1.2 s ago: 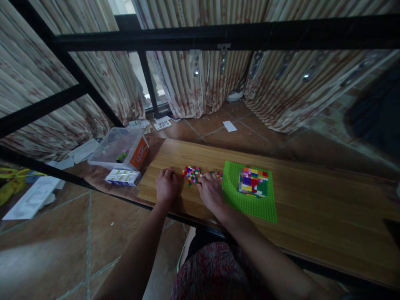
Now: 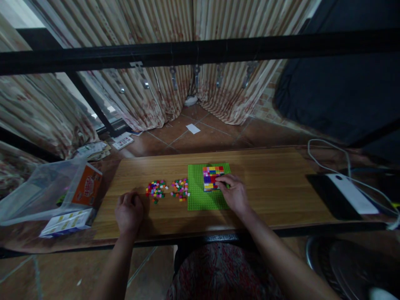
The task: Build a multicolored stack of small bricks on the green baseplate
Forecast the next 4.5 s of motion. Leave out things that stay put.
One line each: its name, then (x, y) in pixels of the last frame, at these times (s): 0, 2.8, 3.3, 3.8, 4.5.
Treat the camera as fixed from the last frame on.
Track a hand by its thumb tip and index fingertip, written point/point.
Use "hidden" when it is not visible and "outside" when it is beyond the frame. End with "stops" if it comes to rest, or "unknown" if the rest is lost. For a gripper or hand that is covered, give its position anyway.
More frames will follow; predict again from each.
black smartphone: (330, 198) (305, 189) (309, 192) (314, 197) (314, 197)
right hand: (218, 182)/(214, 182) (310, 200)/(336, 195) unknown

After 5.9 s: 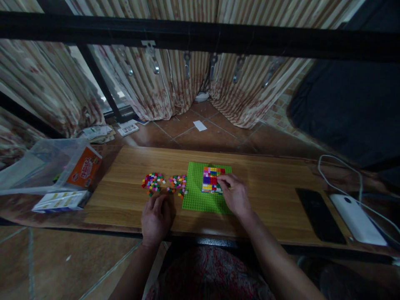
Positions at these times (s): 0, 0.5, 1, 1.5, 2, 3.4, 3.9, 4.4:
right hand: (220, 180)/(216, 182) (220, 181)/(216, 182) (220, 180)/(218, 180) (222, 185)/(216, 180) (220, 190)/(216, 182) (176, 190)/(175, 194) stops

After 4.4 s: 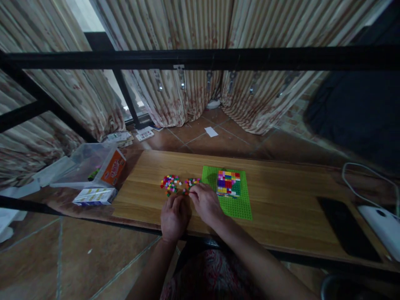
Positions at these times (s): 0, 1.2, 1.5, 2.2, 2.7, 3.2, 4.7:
small red brick: (189, 193) (234, 180) (234, 182) hidden hidden hidden hidden
left hand: (183, 204)/(185, 200) (183, 203)/(184, 198) (183, 203)/(184, 199) (184, 193)/(183, 191) (185, 194)/(185, 193) (163, 198)/(165, 194) (188, 194)/(188, 194)
right hand: (192, 194)/(190, 196) (234, 182)/(239, 180) (234, 182)/(238, 180) (262, 203)/(260, 201) (260, 205)/(257, 203) (259, 206)/(257, 204) (259, 203)/(254, 202)

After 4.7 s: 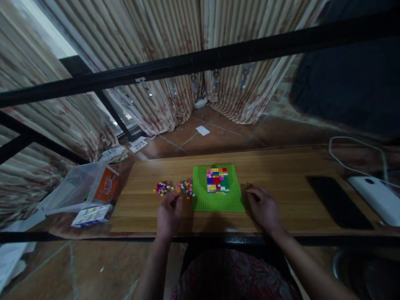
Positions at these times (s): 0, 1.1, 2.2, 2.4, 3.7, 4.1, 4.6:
left hand: (179, 198)/(179, 197) (209, 187)/(211, 186) (176, 197)/(180, 196) (183, 193)/(185, 191) (187, 180)/(190, 182) (189, 179)/(190, 182) (191, 179)/(192, 181)

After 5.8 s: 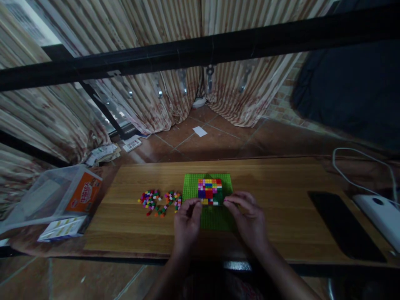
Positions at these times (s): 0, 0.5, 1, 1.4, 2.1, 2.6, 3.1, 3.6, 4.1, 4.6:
small pink brick: (224, 202) (215, 196) (213, 197) hidden hidden hidden hidden hidden hidden hidden
small magenta brick: hidden hidden hidden hidden hidden hidden hidden (156, 229) (196, 253) (226, 219)
left hand: (203, 203)/(202, 204) (199, 196)/(198, 192) (200, 197)/(201, 195) (201, 198)/(202, 195) (131, 220)/(133, 214) (135, 220)/(137, 214) (134, 220)/(137, 214) (156, 237)/(164, 228) (202, 261)/(202, 265) (204, 237)/(203, 241)
right hand: (225, 205)/(223, 202) (214, 196)/(216, 195) (213, 196)/(222, 197) (213, 197)/(223, 195) (160, 203)/(160, 204) (160, 197)/(159, 199) (162, 209)/(164, 210) (159, 228)/(156, 228) (197, 254)/(197, 254) (230, 222)/(227, 215)

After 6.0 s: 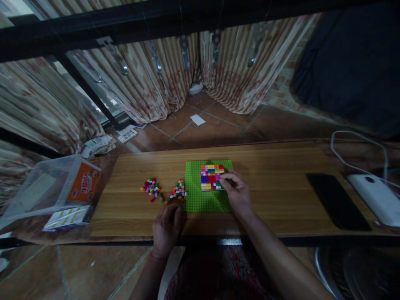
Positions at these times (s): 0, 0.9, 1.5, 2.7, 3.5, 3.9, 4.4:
small green brick: hidden (188, 205) (205, 206) (223, 178) stops
small white brick: hidden hidden hidden (184, 195) (184, 195) (185, 196) (205, 200)
left hand: (179, 211)/(179, 208) (189, 209)/(190, 207) (207, 209)/(208, 217) (196, 207)/(196, 215) (162, 207)/(162, 201) (168, 209)/(169, 202) (167, 208)/(169, 202)
right hand: (221, 179)/(220, 178) (224, 189)/(222, 187) (210, 210)/(203, 205) (227, 181)/(224, 179) (181, 207)/(180, 209) (186, 196)/(184, 195) (205, 202)/(205, 200)

